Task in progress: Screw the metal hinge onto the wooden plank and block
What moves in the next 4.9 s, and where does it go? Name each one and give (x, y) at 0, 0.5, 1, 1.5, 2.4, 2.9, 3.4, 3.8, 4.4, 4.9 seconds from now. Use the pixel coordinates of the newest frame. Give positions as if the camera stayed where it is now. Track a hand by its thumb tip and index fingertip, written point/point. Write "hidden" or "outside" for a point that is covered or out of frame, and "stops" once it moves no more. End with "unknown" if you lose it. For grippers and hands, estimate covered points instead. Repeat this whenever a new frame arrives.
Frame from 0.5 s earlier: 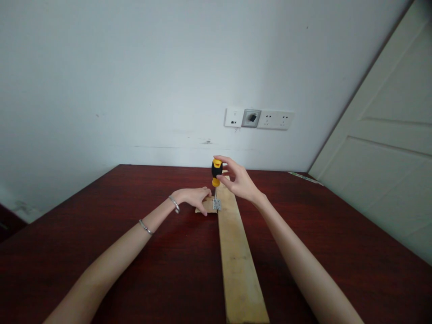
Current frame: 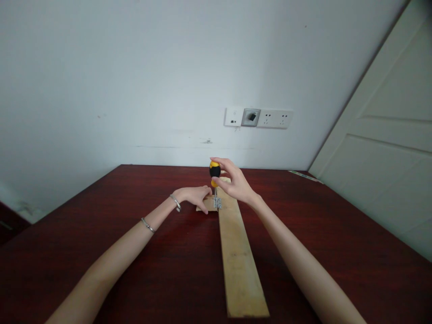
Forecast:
yellow and black screwdriver: (215, 177) (215, 176) (216, 176) (217, 174) (222, 170) (220, 173) (221, 174) stops
right hand: (215, 179)/(210, 160) (215, 179)/(210, 161) (214, 177)/(212, 158) (215, 175)/(215, 157) (220, 170)/(222, 152) (219, 174)/(219, 155) (218, 175)/(219, 157) (217, 176)/(219, 159) stops

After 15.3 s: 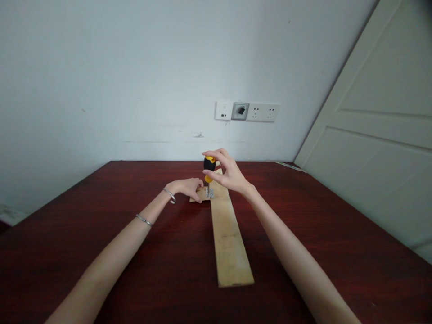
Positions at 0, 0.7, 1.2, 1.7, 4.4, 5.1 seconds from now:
yellow and black screwdriver: (209, 172) (208, 170) (210, 170) (212, 168) (234, 178) (244, 170)
wooden plank with hinged block: (225, 220) (225, 220) (225, 220) (225, 220) (222, 215) (224, 209)
right hand: (208, 172)/(202, 155) (210, 170)/(203, 153) (203, 170)/(206, 153) (204, 168)/(208, 150) (234, 161)/(229, 166) (244, 152)/(238, 154)

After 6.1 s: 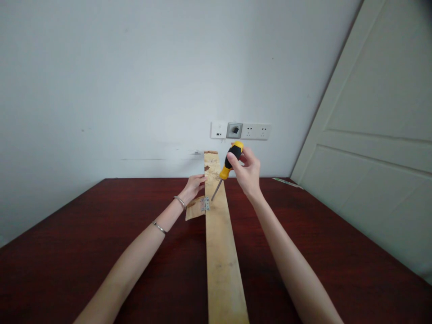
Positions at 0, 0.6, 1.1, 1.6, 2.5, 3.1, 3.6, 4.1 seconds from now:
yellow and black screwdriver: (228, 166) (228, 167) (222, 171) (218, 173) (216, 174) (214, 174) (208, 173) (211, 176)
right hand: (228, 154)/(229, 153) (225, 161)/(229, 148) (218, 166)/(221, 156) (214, 168)/(217, 156) (213, 173)/(213, 159) (210, 171)/(209, 151) (208, 168)/(201, 152) (208, 167)/(208, 157)

